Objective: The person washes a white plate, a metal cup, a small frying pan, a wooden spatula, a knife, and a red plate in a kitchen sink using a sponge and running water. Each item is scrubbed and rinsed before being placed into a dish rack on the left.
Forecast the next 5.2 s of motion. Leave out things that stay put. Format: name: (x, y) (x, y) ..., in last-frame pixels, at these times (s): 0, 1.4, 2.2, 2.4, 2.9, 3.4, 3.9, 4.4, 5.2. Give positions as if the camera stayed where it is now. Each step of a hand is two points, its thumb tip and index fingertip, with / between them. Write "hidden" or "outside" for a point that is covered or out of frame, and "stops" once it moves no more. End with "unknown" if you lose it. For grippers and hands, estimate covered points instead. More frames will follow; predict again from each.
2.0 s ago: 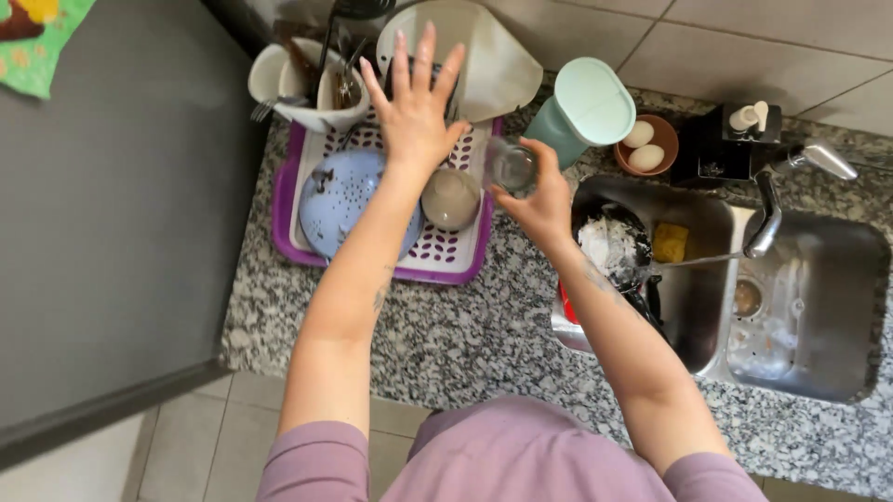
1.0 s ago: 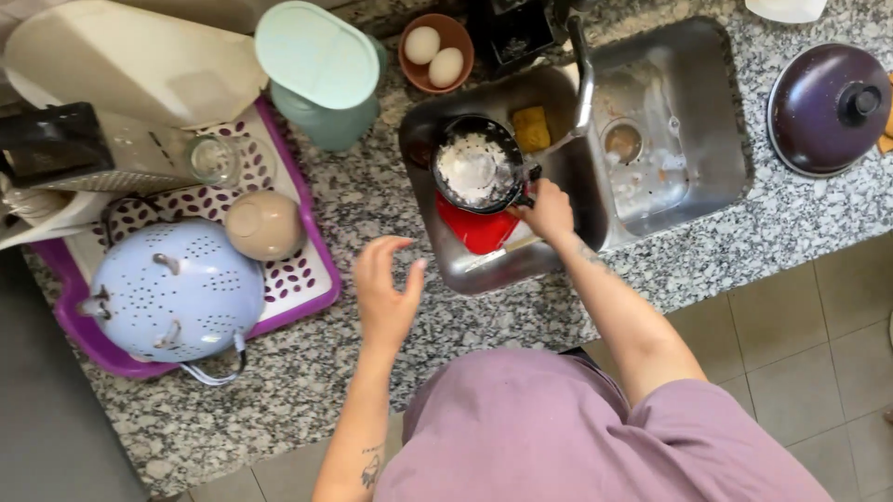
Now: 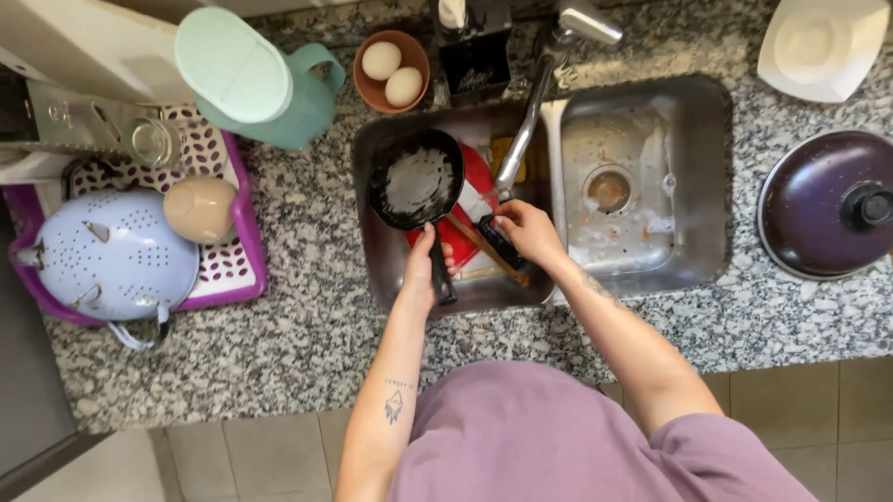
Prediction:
small black frying pan: (417, 180) (477, 203) (468, 202) (476, 192) (469, 195) (451, 191) (469, 213) (450, 213) (454, 209)
steel wool scrubber: hidden (476, 206) (465, 240) (451, 226) (451, 237) (454, 227) (488, 164) (483, 165) (469, 155)
left hand: (432, 226)/(437, 236) (463, 277)/(461, 262) (452, 273)/(450, 259) (459, 268)/(457, 253) (451, 271)/(450, 255) (451, 271)/(446, 256) (459, 293)/(455, 278) (451, 296)/(445, 280) (448, 293)/(445, 273)
right hand: (497, 220)/(494, 213) (475, 230)/(470, 216) (473, 254)/(462, 256) (461, 239)/(447, 240) (456, 243)/(446, 246) (452, 248)/(445, 241) (484, 162)/(494, 159) (477, 167)/(487, 167) (465, 160)/(476, 166)

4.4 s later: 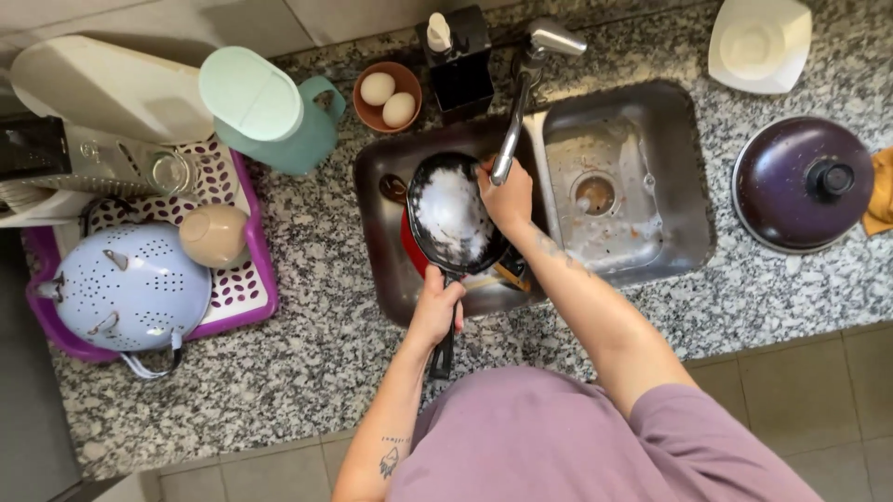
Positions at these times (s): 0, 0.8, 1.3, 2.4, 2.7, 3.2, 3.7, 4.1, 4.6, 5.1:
small black frying pan: (456, 212) (460, 207) (461, 199) (465, 198) (449, 193) (446, 189) (435, 196) (416, 198) (464, 206) (460, 214)
steel wool scrubber: (481, 169) (468, 160) (462, 211) hidden hidden hidden hidden hidden hidden hidden
left hand: (464, 290)/(456, 276) (462, 286)/(456, 269) (464, 277)/(458, 262) (484, 255)/(494, 270) (515, 232)/(511, 197) (516, 186)/(500, 156) (408, 235)/(392, 207) (397, 253)/(367, 219) (466, 200)/(433, 167) (516, 284)/(509, 251)
right hand: (477, 171)/(486, 170) (466, 165)/(475, 169) (474, 215)/(465, 215) (532, 253)/(533, 238) (535, 243)/(533, 218) (532, 237)/(533, 214) (512, 226)/(519, 199) (478, 185)/(500, 208) (518, 224)/(527, 228) (526, 243)/(532, 227)

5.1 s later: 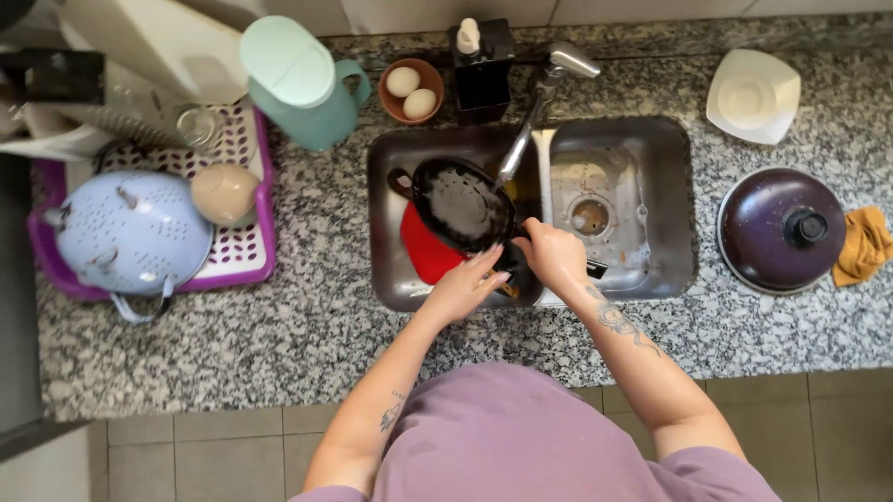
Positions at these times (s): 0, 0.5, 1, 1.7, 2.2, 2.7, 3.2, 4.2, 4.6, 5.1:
small black frying pan: (462, 205) (448, 250) (214, 73) (84, 5) stops
long wooden spoon: (403, 183) (403, 183) (403, 183) (403, 183) (403, 183) (429, 212) (435, 243) (399, 249) (388, 248) (399, 266)
steel wool scrubber: hidden hidden hidden hidden hidden hidden hidden (459, 63) (454, 64) (479, 81)
white cutting board: (165, 49) (165, 49) (123, 34) (133, 44) (168, 47) stops
left hand: (506, 277)/(503, 248) (372, 302)/(376, 286) (203, 70)/(185, 30) (203, 57)/(183, 29) (263, 166)/(257, 148) (458, 232)/(447, 243) (435, 246)/(445, 252) (396, 271)/(411, 271) (385, 270)/(399, 268) (395, 287)/(405, 277)
right hand: (520, 242)/(527, 229) (536, 282)/(530, 259) (362, 161)/(357, 127) (195, 14)/(184, 1) (420, 221)/(442, 217) (468, 271)/(472, 250) (500, 209)/(501, 205) (481, 53)/(459, 16) (481, 50)/(458, 22) (487, 85)/(491, 64)

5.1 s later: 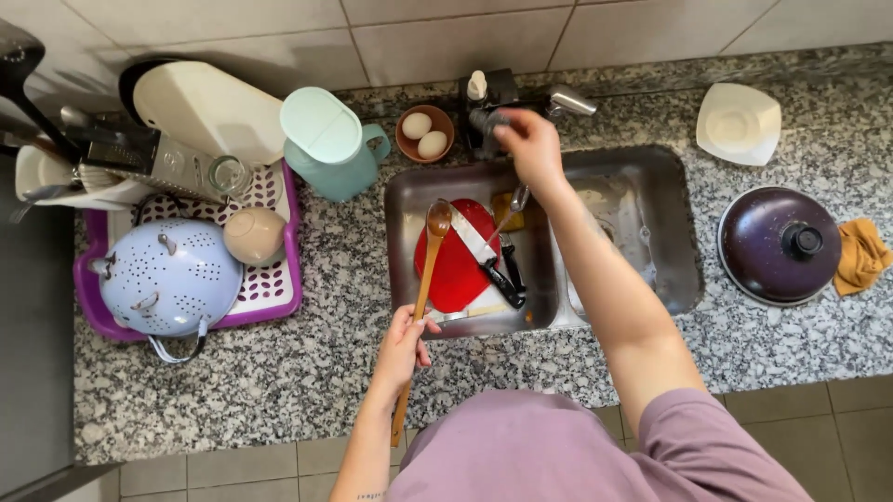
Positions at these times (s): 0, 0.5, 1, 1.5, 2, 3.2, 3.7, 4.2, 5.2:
long wooden spoon: (421, 300) (471, 285) (463, 271) (474, 280) (466, 273) (465, 289) (472, 279) (473, 280) (433, 290)
steel wool scrubber: (490, 127) (493, 233) (481, 226) (502, 217) (521, 209) (508, 223) hidden hidden hidden
left hand: (420, 320)/(429, 310) (457, 308)/(467, 320) (454, 296)/(460, 304) (463, 307)/(465, 307) (443, 296)/(455, 312) (459, 309)/(452, 305) (466, 307)/(468, 306) (467, 305)/(467, 305) (430, 302)/(430, 282)
right hand: (497, 130)/(500, 111) (493, 248)/(491, 238) (478, 232)/(482, 226) (505, 214)/(506, 212) (526, 199)/(527, 184) (516, 214)/(513, 219) (498, 201)/(491, 225) (499, 199)/(487, 212) (490, 218)/(483, 220)

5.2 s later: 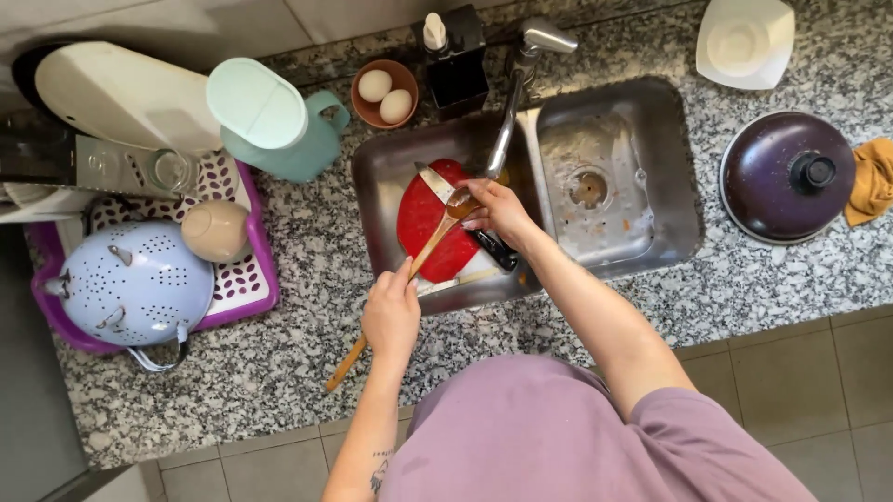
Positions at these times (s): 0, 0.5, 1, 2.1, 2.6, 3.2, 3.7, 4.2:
long wooden spoon: (416, 268) (455, 215) (561, 159) (234, 277) (241, 221) (255, 257) stops
large black-handled knife: (449, 199) (449, 199) (449, 199) (449, 199) (449, 199) (432, 210) (437, 201) (447, 201)
left hand: (411, 284)/(409, 262) (473, 205)/(466, 213) (464, 186)/(462, 191) (245, 394)/(227, 363) (284, 281)/(257, 260) (474, 249)/(449, 250) (482, 222)/(469, 238) (471, 229)/(443, 224)
right hand: (469, 183)/(462, 184) (541, 131)/(532, 136) (683, 112)/(666, 109) (498, 201)/(495, 206) (498, 229)/(500, 224) (480, 229)/(477, 221) (475, 190)/(466, 172) (469, 193)/(473, 183)

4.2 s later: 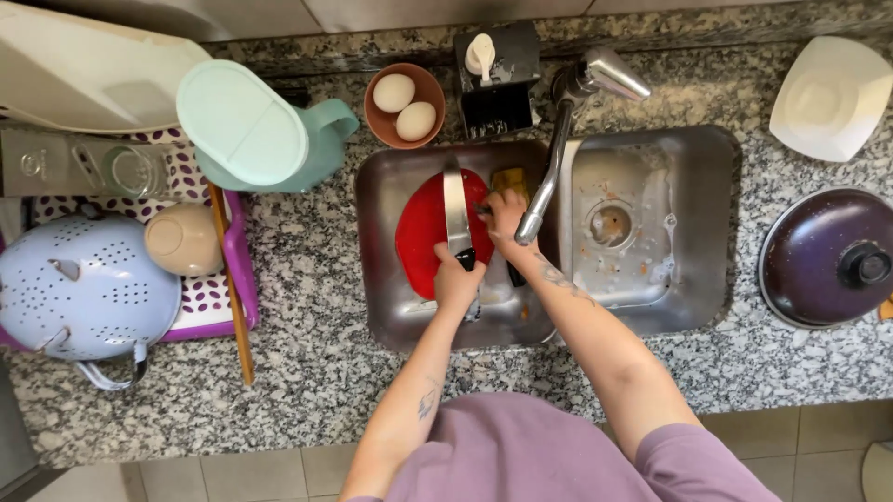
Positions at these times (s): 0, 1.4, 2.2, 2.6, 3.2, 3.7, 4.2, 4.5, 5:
steel wool scrubber: (486, 208) (468, 303) (528, 220) hidden hidden hidden hidden hidden hidden
large black-handled knife: (458, 230) (455, 262) (454, 272) (489, 204) (457, 206) (443, 222) (451, 233) (448, 230) (452, 236)
left hand: (479, 264)/(449, 250) (429, 304)/(440, 292) (426, 314)/(444, 308) (516, 259)/(508, 246) (485, 231)/(479, 256) (484, 249)/(472, 281) (500, 258)/(487, 282) (482, 256)/(479, 262) (485, 256)/(479, 263)
right hand: (482, 216)/(488, 206) (458, 300)/(455, 289) (523, 217)/(523, 204) (530, 269)/(529, 255) (512, 251)/(519, 270) (493, 240)/(490, 243) (506, 236)/(490, 239) (496, 249)/(488, 242) (514, 241)/(501, 237)

